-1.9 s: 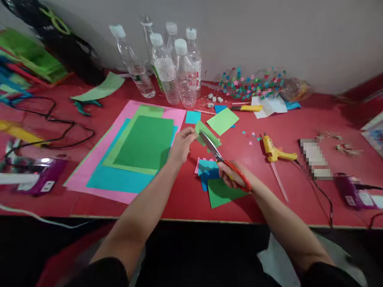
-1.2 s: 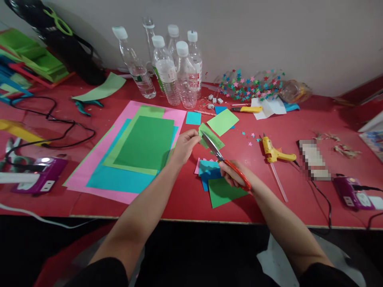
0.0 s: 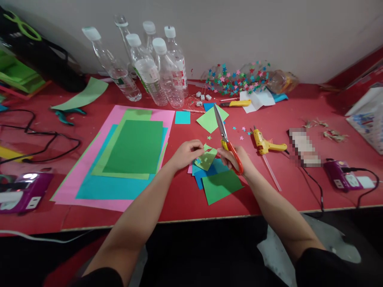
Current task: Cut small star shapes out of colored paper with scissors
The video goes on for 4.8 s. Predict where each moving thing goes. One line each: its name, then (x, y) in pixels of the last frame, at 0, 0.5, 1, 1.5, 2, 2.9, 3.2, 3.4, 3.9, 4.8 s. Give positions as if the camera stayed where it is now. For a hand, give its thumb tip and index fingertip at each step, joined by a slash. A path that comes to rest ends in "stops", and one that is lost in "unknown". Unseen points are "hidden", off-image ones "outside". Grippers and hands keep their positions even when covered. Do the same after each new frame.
red and yellow handled scissors: (227, 143) (230, 140) (225, 149) (219, 156) (219, 156) stops
small green paper star: hidden (215, 153) (198, 135) (195, 134) (194, 134) (194, 135) stops
left hand: (205, 151)/(202, 156) (216, 159)/(213, 161) (198, 138)/(199, 142) (195, 137)/(197, 141) (195, 138)/(197, 142) (194, 136)/(196, 141) (195, 137)/(195, 143) stops
right hand: (215, 148)/(224, 159) (217, 150)/(221, 155) (218, 158)/(224, 161) (214, 164)/(224, 169) stops

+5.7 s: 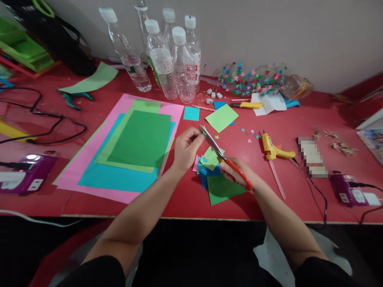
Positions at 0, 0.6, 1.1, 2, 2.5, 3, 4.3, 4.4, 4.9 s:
red and yellow handled scissors: (223, 158) (222, 158) (235, 145) (248, 137) (236, 142) (239, 141) (236, 142) (230, 143) (228, 148)
light green paper with star cutouts: (211, 158) (211, 158) (211, 158) (211, 158) (212, 158) (217, 153) (210, 130) (206, 133) (198, 127)
small green paper star: (203, 132) (203, 131) (215, 143) (220, 140) stops
left hand: (204, 135)/(201, 142) (202, 135)/(201, 142) (216, 143)/(212, 147) (220, 137)/(220, 140) (213, 155)/(211, 151) (216, 146)/(213, 141) (212, 140)/(212, 146) (211, 141)/(212, 145) (205, 135)/(204, 138)
right hand: (217, 162)/(224, 172) (215, 163)/(223, 173) (225, 150)/(231, 160) (235, 144)/(240, 152) (228, 148)/(232, 153) (231, 151)/(235, 157) (228, 150)/(240, 154) (228, 151)/(235, 151) (221, 157)/(234, 158)

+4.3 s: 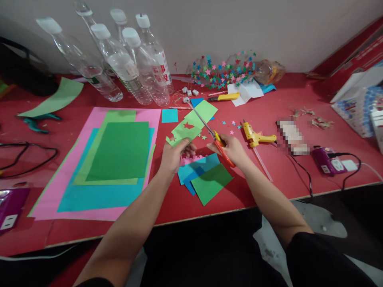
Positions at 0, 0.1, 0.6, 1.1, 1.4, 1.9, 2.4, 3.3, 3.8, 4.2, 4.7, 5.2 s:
red and yellow handled scissors: (215, 136) (209, 139) (208, 143) (205, 149) (203, 151) (202, 151) (200, 150) (199, 150) (199, 150) (199, 149) (203, 147) (213, 136)
light green paper with star cutouts: (187, 129) (183, 132) (172, 129) (165, 125) (168, 127) (166, 129) (166, 128) (166, 128) (165, 128) (166, 128) (171, 127) (190, 132)
left hand: (189, 139)/(192, 145) (189, 140)/(191, 144) (181, 135)/(181, 138) (175, 131)/(171, 132) (177, 133)/(178, 134) (177, 134)/(177, 138) (176, 133)/(177, 138) (177, 133)/(177, 137) (177, 133)/(178, 139) (177, 134)/(178, 137) (172, 133)/(167, 136) (190, 138)/(188, 136)
right hand: (208, 145)/(221, 147) (208, 147)/(216, 146) (202, 154)/(216, 152) (200, 161)/(215, 160) (200, 161)/(212, 164) (200, 159)/(207, 165) (199, 160)/(205, 165) (195, 158)/(205, 165) (196, 158)/(207, 164) (196, 157)/(207, 163) (198, 154)/(209, 159) (205, 143)/(212, 151)

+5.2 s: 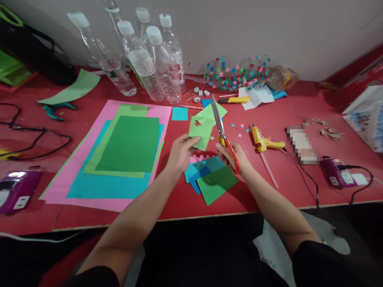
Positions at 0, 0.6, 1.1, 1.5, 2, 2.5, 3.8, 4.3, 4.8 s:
red and yellow handled scissors: (223, 137) (242, 128) (239, 129) (239, 129) (240, 128) (240, 128) (233, 132) (232, 134) (245, 130)
light green paper with star cutouts: (202, 132) (226, 137) (223, 138) (224, 139) (224, 139) (224, 138) (220, 144) (212, 148) (216, 139)
left hand: (201, 138)/(198, 136) (176, 123)/(200, 121) (175, 124)/(200, 122) (192, 153)/(200, 123) (193, 150)/(192, 140) (190, 143)/(181, 145) (211, 148)/(208, 147) (210, 148)/(210, 144) (216, 156)/(219, 153)
right hand: (215, 144)/(220, 153) (228, 139)/(233, 145) (226, 141)/(231, 146) (226, 140)/(231, 145) (226, 140)/(232, 146) (226, 140)/(231, 146) (220, 144)/(224, 150) (220, 145)/(223, 148) (228, 140)/(230, 149)

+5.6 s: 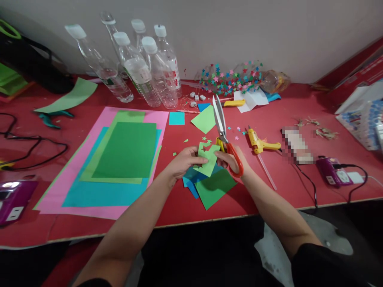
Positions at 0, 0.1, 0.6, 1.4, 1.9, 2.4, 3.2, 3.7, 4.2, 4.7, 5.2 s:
red and yellow handled scissors: (224, 140) (225, 140) (223, 141) (213, 156) (212, 155) (212, 155) (210, 157) stops
light green paper with star cutouts: (207, 158) (207, 156) (205, 160) (176, 136) (180, 139) (180, 140) (181, 143) (181, 143) (181, 143) (186, 142) (189, 142)
left hand: (210, 160)/(212, 155) (208, 158)/(211, 151) (210, 159)/(211, 156) (179, 131)/(175, 130) (184, 134)/(178, 131) (182, 135)/(180, 134) (186, 139)/(183, 137) (185, 139)/(184, 136) (186, 139)/(184, 136) (186, 138)/(184, 140) (188, 138)/(183, 146)
right hand: (214, 152)/(218, 157) (214, 152)/(217, 157) (214, 156)/(217, 161) (209, 169)/(219, 168) (211, 166)/(222, 171) (209, 166)/(220, 171) (206, 165)/(218, 171) (206, 165)/(218, 171) (205, 164)/(218, 171) (209, 163)/(215, 171) (208, 162)/(213, 173)

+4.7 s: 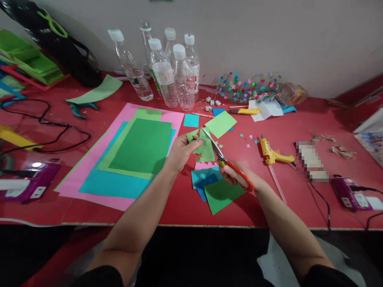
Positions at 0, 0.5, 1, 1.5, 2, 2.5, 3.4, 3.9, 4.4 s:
red and yellow handled scissors: (222, 160) (222, 160) (221, 161) (222, 161) (226, 155) (226, 153) (221, 160) stops
light green paper with star cutouts: (202, 145) (205, 145) (205, 145) (206, 144) (206, 138) (203, 125) (189, 126) stops
left hand: (203, 141)/(200, 143) (204, 141)/(199, 148) (204, 140)/(198, 149) (204, 140)/(199, 149) (210, 146)/(210, 144) (199, 138)/(197, 137) (196, 137)/(191, 141) (195, 136)/(189, 141) (194, 136)/(187, 142)
right hand: (222, 168)/(226, 177) (221, 167)/(224, 179) (217, 166)/(222, 177) (217, 166)/(223, 176) (222, 161)/(227, 171) (220, 159)/(225, 171) (215, 167)/(222, 175) stops

